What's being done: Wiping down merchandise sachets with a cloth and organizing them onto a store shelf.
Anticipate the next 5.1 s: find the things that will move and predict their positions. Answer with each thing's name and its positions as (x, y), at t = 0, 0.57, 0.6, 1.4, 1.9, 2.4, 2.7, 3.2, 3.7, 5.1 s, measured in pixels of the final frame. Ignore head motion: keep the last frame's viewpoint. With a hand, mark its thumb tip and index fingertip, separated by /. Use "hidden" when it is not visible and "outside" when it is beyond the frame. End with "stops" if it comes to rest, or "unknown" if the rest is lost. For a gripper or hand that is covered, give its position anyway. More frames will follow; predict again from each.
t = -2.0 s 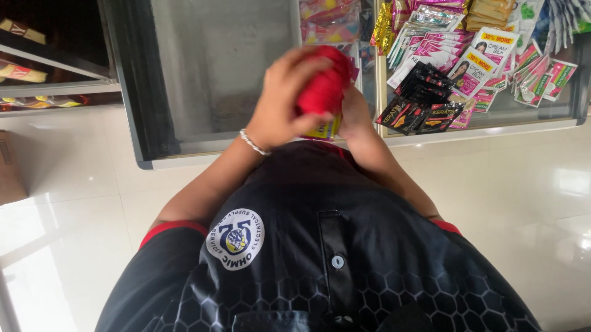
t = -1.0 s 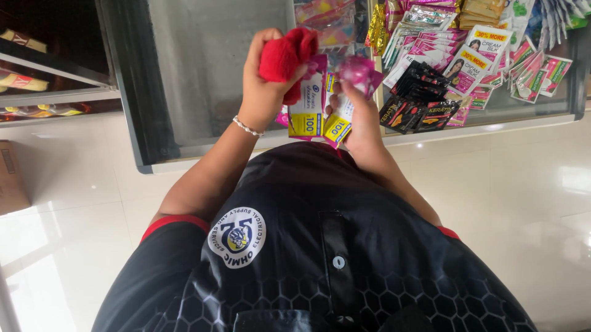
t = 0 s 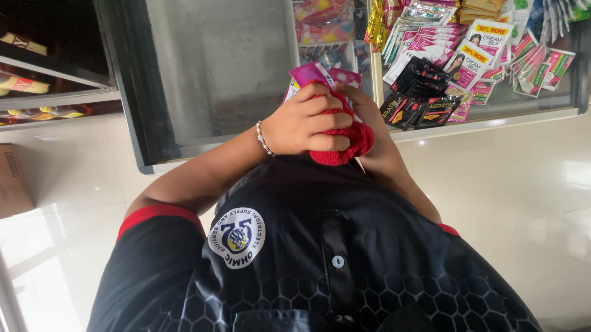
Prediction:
red cloth: (340, 131) (330, 70) (336, 81) (337, 62) (266, 64) (320, 83) (333, 82) (303, 56) (344, 112) (270, 74)
bunch of pink and yellow shampoo sachets: (323, 83) (366, 74) (370, 72) (356, 90) (332, 97) (329, 118) (323, 128) (328, 102) (331, 108) (340, 107)
left hand: (335, 138)/(349, 140) (331, 95)/(324, 50) (335, 103)/(334, 60) (357, 87)/(349, 45) (267, 46)/(263, 41) (329, 109)/(325, 64) (345, 111)/(348, 72) (313, 75)/(304, 34) (341, 125)/(356, 107) (281, 76)/(266, 47)
right hand: (336, 116)/(333, 91) (366, 72)/(360, 57) (369, 71)/(363, 57) (340, 87)/(339, 65) (336, 86)/(337, 80) (329, 87)/(318, 82) (336, 84)/(324, 71) (334, 87)/(328, 80) (328, 142)/(335, 91) (351, 81)/(338, 85)

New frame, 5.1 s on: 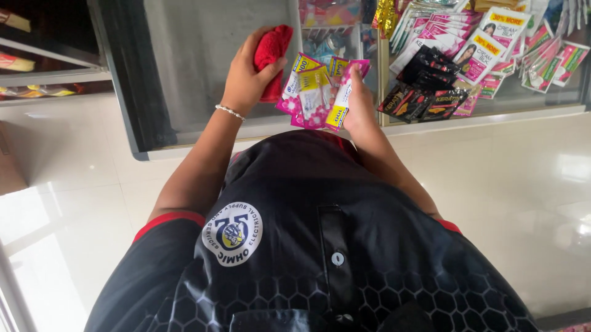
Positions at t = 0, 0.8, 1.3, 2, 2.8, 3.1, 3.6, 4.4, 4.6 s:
red cloth: (272, 59) (317, 46) (303, 37) (246, 20) (317, 33) (249, 37) (266, 39) (283, 32) (284, 32)
bunch of pink and yellow shampoo sachets: (344, 95) (325, 94) (345, 96) (348, 88) (341, 96) (347, 76) (331, 86) (324, 78) (333, 76)
left hand: (283, 61)/(269, 29) (322, 46)/(321, 24) (313, 46)/(297, 24) (218, 24)/outside (315, 49)/(304, 14) (255, 38)/(240, 16) (273, 56)/(253, 19) (282, 25)/(284, 19) (279, 18)/(287, 15)
right hand: (356, 68)/(342, 72) (341, 68)/(330, 56) (358, 64)/(345, 64) (365, 64)/(345, 59) (354, 87)/(338, 75) (353, 73)/(350, 58) (344, 52)/(318, 55) (316, 77)/(306, 63) (347, 60)/(334, 61)

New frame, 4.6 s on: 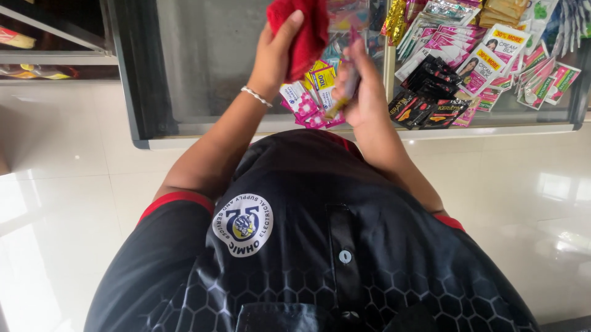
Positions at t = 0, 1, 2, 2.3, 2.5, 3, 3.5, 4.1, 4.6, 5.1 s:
red cloth: (301, 31) (207, 59) (226, 81) stops
bunch of pink and yellow shampoo sachets: (345, 78) (320, 100) (313, 91) (314, 93) (322, 92) (325, 91) (328, 88) (326, 90) (330, 94) (332, 95)
left hand: (298, 17)/(305, 15) (269, 87)/(261, 60) (276, 102)/(269, 98) (282, 110)/(264, 106) (306, 99)/(254, 86) (301, 103)/(281, 93) (327, 92)/(315, 73) (314, 91)/(278, 60) (319, 103)/(299, 82) (329, 100)/(313, 84)
right hand: (360, 64)/(348, 63) (346, 127)/(342, 116) (317, 125)/(307, 120) (332, 134)/(325, 132) (345, 120)/(339, 114) (348, 130)/(340, 128) (356, 107)/(349, 107) (356, 112)/(351, 104) (355, 114)/(345, 105) (354, 116)/(343, 109)

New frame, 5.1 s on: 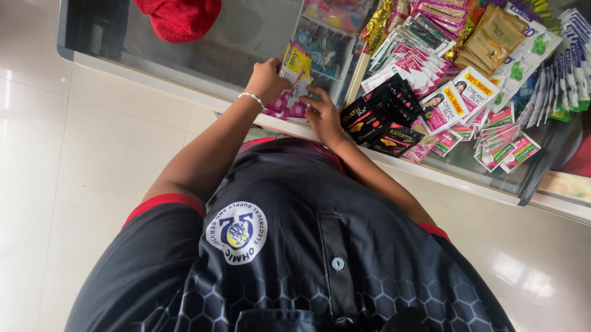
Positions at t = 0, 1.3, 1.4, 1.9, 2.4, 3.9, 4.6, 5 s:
bunch of pink and yellow shampoo sachets: (293, 81) (236, 72) (189, 83) outside outside outside outside outside
left hand: (290, 86)/(280, 64) (240, 88)/(190, 20) (206, 102)/(133, 47) outside outside outside outside outside
right hand: (307, 110)/(299, 99) (250, 84)/(215, 74) (180, 94)/(150, 83) outside outside outside outside outside

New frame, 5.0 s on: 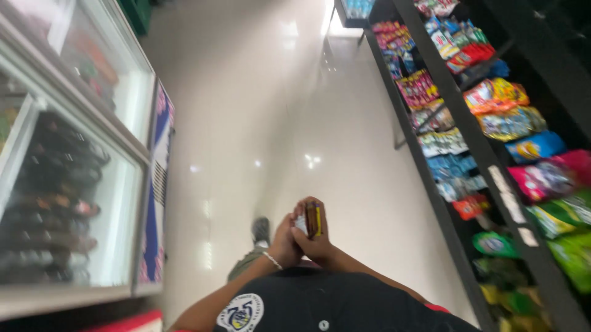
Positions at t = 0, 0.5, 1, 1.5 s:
bunch of pink and yellow shampoo sachets: (310, 219) (310, 92) (308, 9) outside
left hand: (291, 212)/(307, 217) (297, 87)/(310, 92) (302, 7)/(310, 16) outside
right hand: (295, 230)/(301, 203) (299, 94)/(305, 74) (303, 4)/outside outside

